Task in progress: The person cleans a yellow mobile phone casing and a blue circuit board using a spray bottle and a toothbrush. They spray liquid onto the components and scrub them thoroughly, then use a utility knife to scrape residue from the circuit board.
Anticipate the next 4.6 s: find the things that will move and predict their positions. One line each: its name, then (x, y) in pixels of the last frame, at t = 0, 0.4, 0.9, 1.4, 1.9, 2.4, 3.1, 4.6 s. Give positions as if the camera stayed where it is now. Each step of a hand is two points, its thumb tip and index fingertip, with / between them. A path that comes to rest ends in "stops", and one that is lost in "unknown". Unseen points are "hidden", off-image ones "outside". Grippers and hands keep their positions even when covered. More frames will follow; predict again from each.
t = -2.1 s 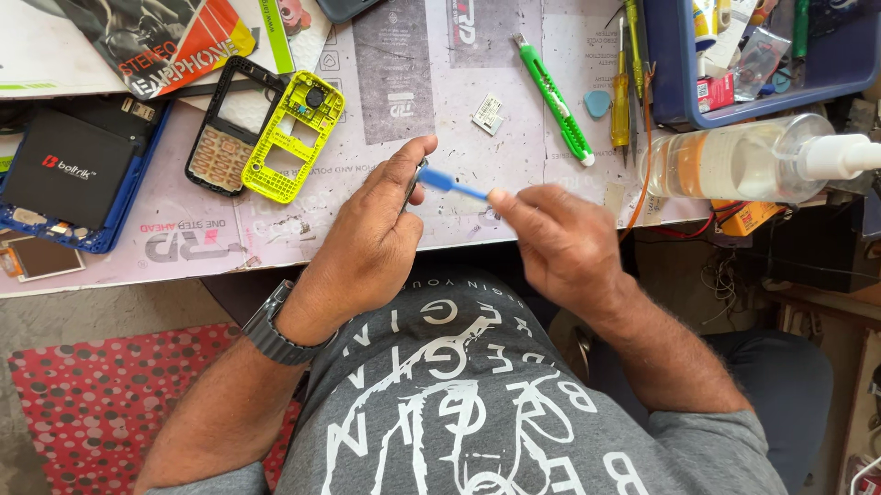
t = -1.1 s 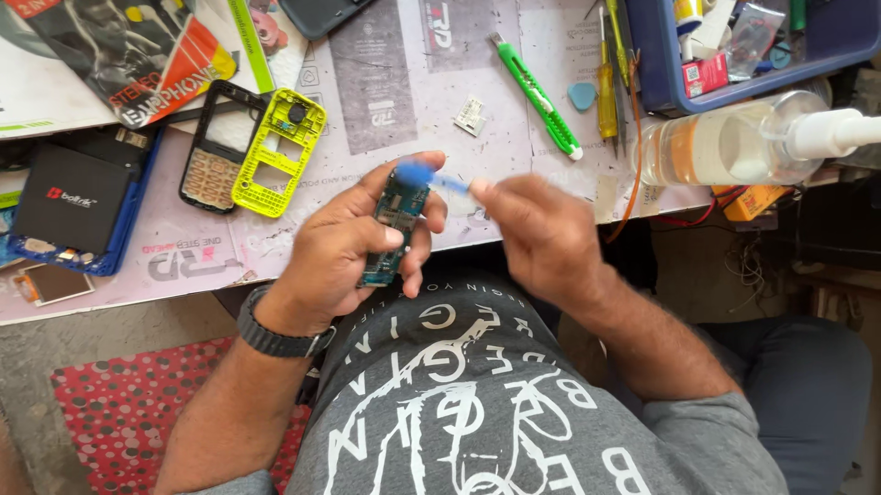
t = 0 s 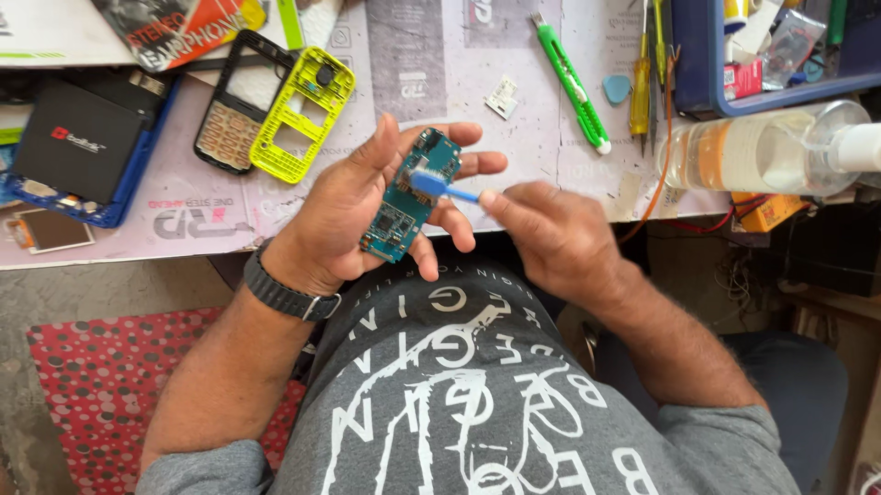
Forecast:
blue circuit board: (410, 195) (397, 174) (402, 157) (413, 153) (399, 156) (411, 149) (363, 98) (396, 122)
blue toothbrush: (461, 194) (473, 191) (434, 197) (433, 205) (448, 180) (443, 198) (440, 183) (475, 159)
left hand: (385, 76)/(502, 109) (366, 74)/(471, 92) (365, 89)/(447, 89) (363, 80)/(466, 77) (345, 63)/(470, 65) (359, 68)/(473, 69) (298, 58)/(385, 50) (379, 89)/(434, 86)
right hand: (520, 206)/(493, 179) (515, 215)/(493, 186) (481, 231)/(451, 203) (494, 221)/(466, 199) (508, 216)/(470, 195) (497, 212)/(473, 193) (491, 207)/(472, 172) (535, 191)/(501, 157)

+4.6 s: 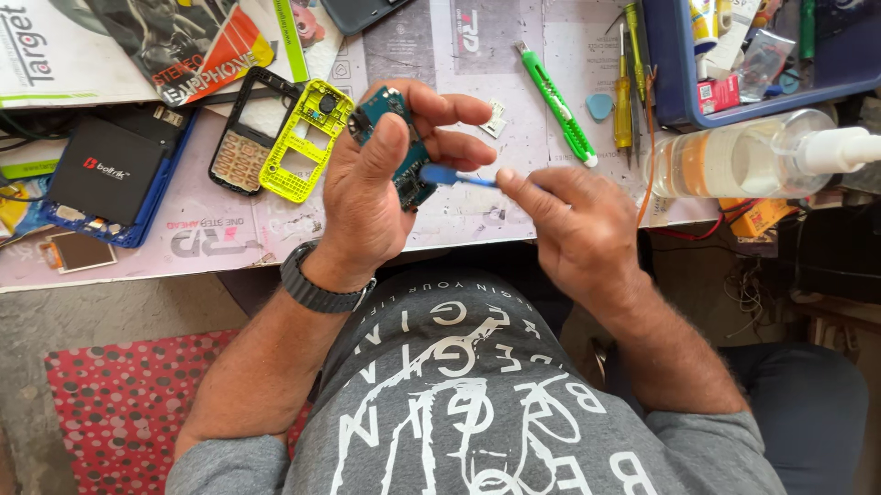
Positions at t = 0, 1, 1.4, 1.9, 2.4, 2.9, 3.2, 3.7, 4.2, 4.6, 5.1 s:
blue circuit board: (399, 148) (401, 147) (384, 138) (371, 131) (364, 137) (390, 152) (394, 151) (381, 150) (357, 153) (362, 150) (379, 150)
blue toothbrush: (472, 180) (458, 159) (449, 177) (430, 203) (447, 192) (456, 165) (442, 191) (434, 199) (437, 182) (446, 170) (421, 200)
left hand: (384, 122)/(432, 118) (350, 99)/(438, 113) (298, 94)/(416, 101) (289, 90)/(397, 97) (297, 91)/(396, 100) (327, 102)/(435, 121) (320, 103)/(432, 120) (307, 103)/(420, 118) (275, 97)/(404, 113) (280, 103)/(405, 114) (305, 107)/(411, 116)
right hand: (529, 207)/(495, 177) (505, 184)/(481, 164) (494, 214)/(464, 183) (493, 217)/(460, 191) (501, 209)/(470, 183) (502, 195)/(476, 172) (499, 197)/(475, 178) (486, 209)/(461, 186) (482, 203)/(455, 179) (487, 198)/(459, 173) (489, 211)/(458, 188)

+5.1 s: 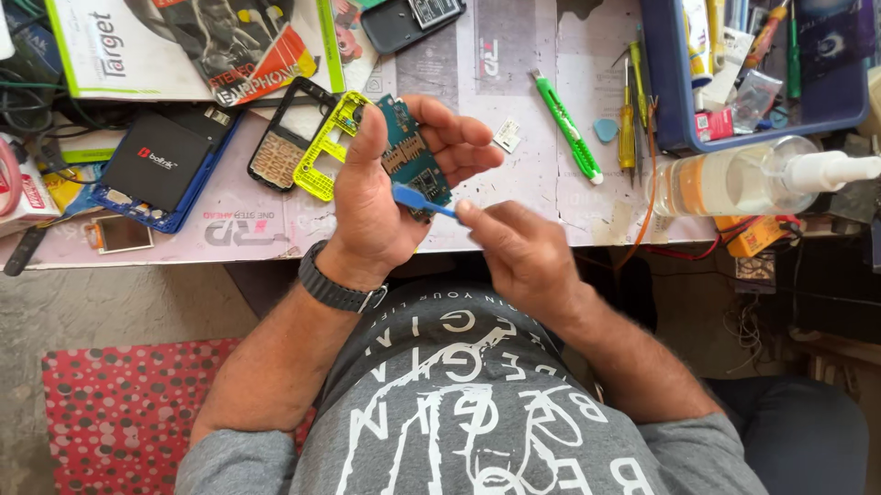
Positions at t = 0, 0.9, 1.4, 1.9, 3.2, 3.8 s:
blue circuit board: (409, 157) (418, 157) (424, 150) (370, 157) (426, 137) (430, 143)
blue toothbrush: (438, 209) (457, 203) (454, 206) (454, 201) (455, 201) (479, 167)
left hand: (351, 115)/(437, 130) (347, 111)/(447, 128) (373, 117)/(446, 116) (375, 120)/(385, 113) (381, 93)/(462, 102) (375, 99)/(477, 99)
right hand: (499, 223)/(472, 199) (502, 223)/(484, 195) (497, 232)/(488, 198) (489, 242)/(494, 211) (514, 213)/(499, 184) (511, 214)/(501, 181)

